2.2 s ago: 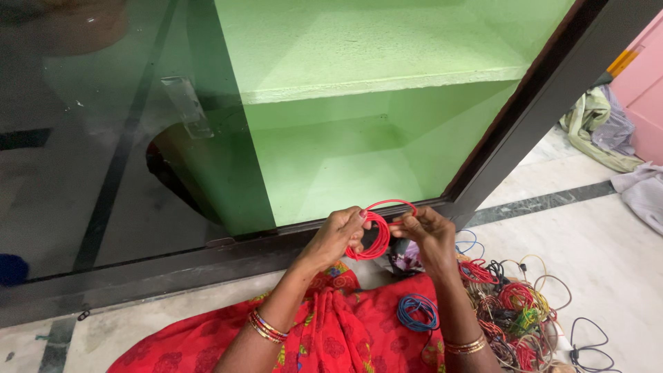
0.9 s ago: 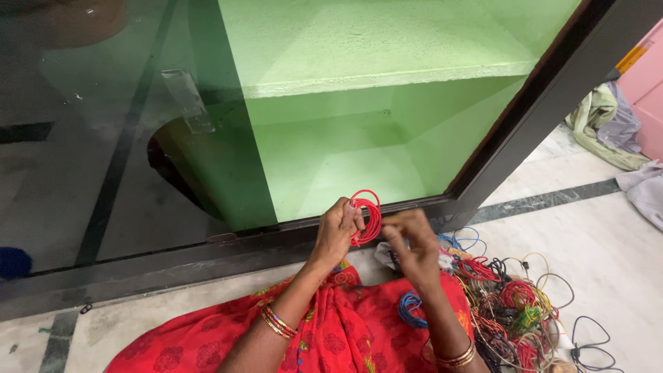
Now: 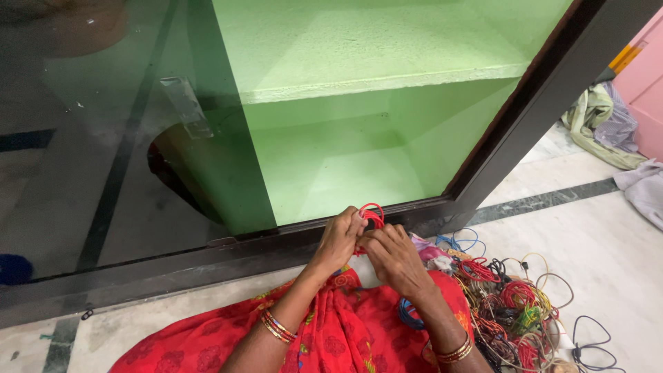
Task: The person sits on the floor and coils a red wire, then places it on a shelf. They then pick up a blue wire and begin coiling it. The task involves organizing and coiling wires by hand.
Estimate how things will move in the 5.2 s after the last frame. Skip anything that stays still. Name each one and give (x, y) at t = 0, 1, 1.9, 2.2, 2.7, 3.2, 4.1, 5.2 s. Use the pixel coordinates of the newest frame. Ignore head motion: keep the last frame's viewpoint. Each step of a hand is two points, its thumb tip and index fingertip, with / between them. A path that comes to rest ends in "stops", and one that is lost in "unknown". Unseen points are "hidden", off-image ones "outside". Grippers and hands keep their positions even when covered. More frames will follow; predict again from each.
red wire coil: (370, 220) (359, 222) (374, 229) (384, 229) (391, 231) (390, 231) (378, 224) (381, 224)
left hand: (361, 210)/(361, 225) (349, 202)/(352, 215) (357, 204)/(365, 220) (369, 211)/(376, 226) (381, 220)/(380, 227) (377, 217)/(371, 219) (368, 217)/(364, 221) (363, 209)/(360, 196)
right hand: (368, 252)/(362, 243) (414, 262)/(409, 261) (393, 242)/(393, 231) (379, 245)/(379, 231) (393, 242)/(395, 226) (395, 245)/(398, 232) (380, 249)/(381, 239) (386, 247)/(398, 211)

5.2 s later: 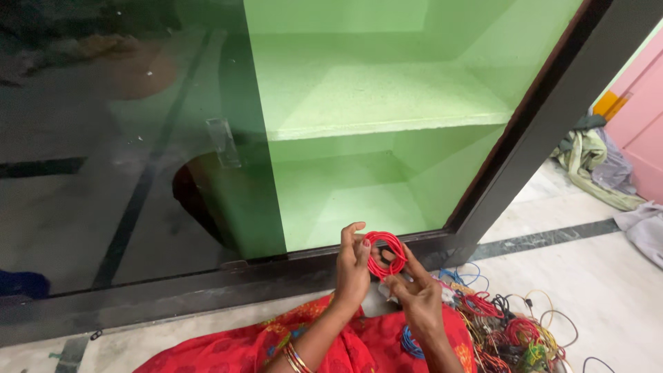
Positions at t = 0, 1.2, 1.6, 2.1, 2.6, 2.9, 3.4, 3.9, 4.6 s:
red wire coil: (384, 255) (334, 53) (318, 39) (309, 36) (310, 34) (313, 25) (313, 22) (306, 15) (293, 9)
left hand: (367, 241)/(364, 228) (322, 59)/(304, 32) (301, 44)/(297, 35) (294, 35)/(293, 33) (289, 22)/(290, 26) (306, 28)/(301, 26) (309, 27)/(302, 23) (310, 25)/(303, 20) (303, 29)/(296, 21)
right hand: (389, 278)/(400, 244) (342, 60)/(352, 47) (329, 38)/(333, 32) (318, 32)/(321, 33) (325, 29)/(326, 29) (312, 42)/(317, 39) (321, 33)/(315, 26) (335, 37)/(304, 24) (331, 40)/(302, 21)

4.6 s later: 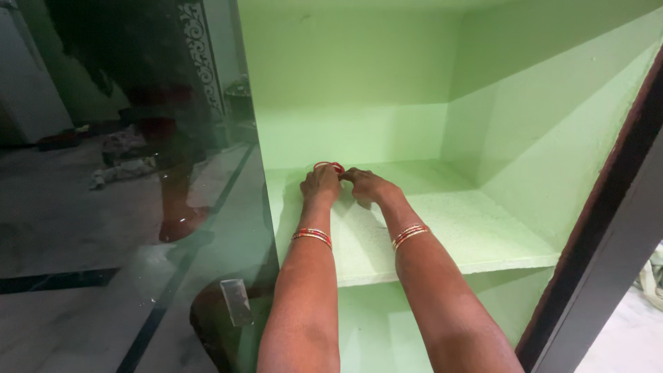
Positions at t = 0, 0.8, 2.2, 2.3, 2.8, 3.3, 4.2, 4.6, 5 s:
red wire coil: (330, 170) (332, 170) (345, 209) (345, 209) (345, 209) (345, 209) hidden hidden hidden
left hand: (338, 182)/(333, 175) (339, 186)/(336, 178) (383, 267)/(378, 240) (387, 284)/(381, 256) (399, 357)/(398, 334) outside outside outside outside
right hand: (363, 192)/(338, 176) (365, 196)/(345, 180) (391, 267)/(386, 246) (397, 282)/(392, 261) (410, 355)/(403, 340) outside outside outside outside

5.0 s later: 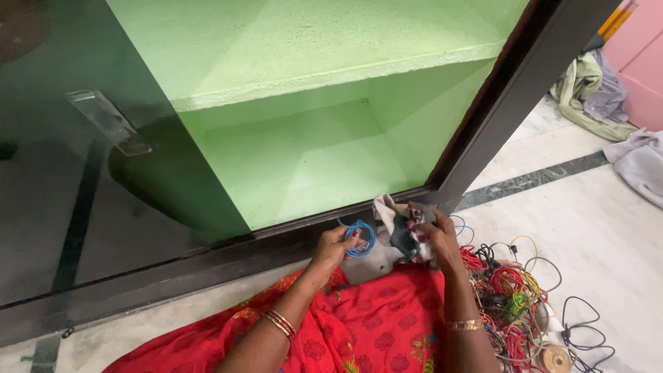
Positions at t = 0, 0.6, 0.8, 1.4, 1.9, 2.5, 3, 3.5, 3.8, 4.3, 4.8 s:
blue wire coil: (358, 238) (350, 245) (349, 258) (342, 241) (332, 235) (332, 234) (336, 240) (348, 257) (329, 238) (352, 264) (327, 237)
grey, white and pink patterned cloth: (404, 228) (364, 253) (370, 255) (358, 260) (348, 261) (349, 263) (365, 260) (355, 270) (342, 275) (361, 276) (342, 277)
left hand: (357, 236)/(361, 237) (353, 248)/(353, 236) (354, 256)/(363, 245) (339, 248)/(343, 236) (334, 233)/(336, 233) (338, 231)/(336, 234) (331, 226)/(340, 235) (344, 235)/(344, 241) (328, 228)/(328, 234) (348, 240)/(350, 238) (323, 225)/(329, 235)
right hand: (419, 230)/(412, 208) (370, 245)/(365, 233) (376, 237)/(369, 244) (361, 249)/(356, 240) (353, 259)/(357, 240) (355, 261)/(359, 243) (382, 247)/(380, 233) (362, 245)/(361, 234) (346, 262)/(347, 250) (361, 247)/(360, 237) (336, 264)/(345, 255)

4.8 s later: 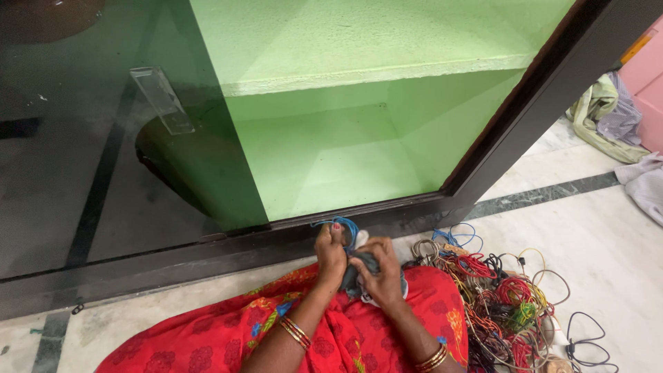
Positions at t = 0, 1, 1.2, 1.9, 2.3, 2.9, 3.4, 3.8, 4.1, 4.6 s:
blue wire coil: (345, 233) (362, 252) (363, 247) (351, 238) (363, 258) (362, 234) (358, 243) (343, 230) (352, 234) (342, 227)
grey, white and pink patterned cloth: (364, 269) (374, 267) (382, 261) (371, 268) (379, 268) (376, 265) (377, 268) (367, 270) (371, 269) (365, 271)
left hand: (338, 222)/(342, 233) (360, 235)/(356, 229) (355, 230)/(352, 234) (340, 225)/(345, 231) (356, 234)/(356, 242) (353, 227)/(355, 232) (356, 229)/(355, 232) (338, 216)/(337, 224) (346, 221)/(342, 222) (336, 214)/(337, 221)
right hand: (351, 261)/(360, 252) (367, 253)/(379, 244) (380, 249)/(393, 230) (366, 257)/(363, 246) (375, 251)/(373, 242) (370, 249)/(383, 240) (371, 249)/(378, 239) (359, 260)/(359, 245) (366, 254)/(369, 241) (361, 262)/(362, 254)

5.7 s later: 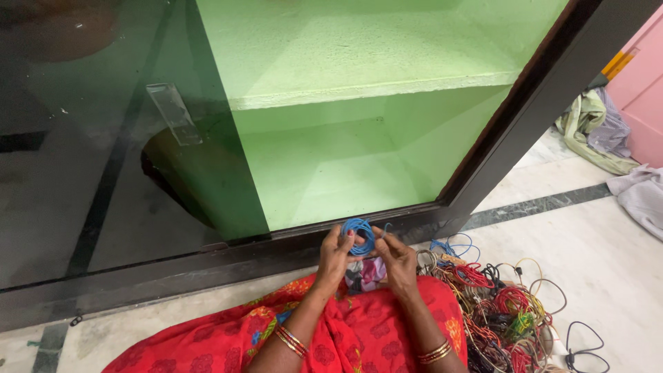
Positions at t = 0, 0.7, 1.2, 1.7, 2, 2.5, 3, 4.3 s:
blue wire coil: (357, 236) (363, 259) (361, 262) (363, 258) (367, 258) (362, 250) (366, 251) (358, 250)
left hand: (350, 230)/(355, 231) (359, 243)/(363, 240) (361, 249)/(360, 253) (361, 245)/(364, 246) (364, 242)/(365, 242) (355, 235)/(355, 232) (358, 241)/(359, 236) (351, 237)/(351, 228)
right hand: (376, 242)/(374, 229) (379, 245)/(373, 247) (383, 245)/(382, 226) (377, 250)/(375, 243) (377, 250)/(375, 245) (378, 253)/(371, 243) (367, 258)/(369, 237) (370, 252)/(373, 252)

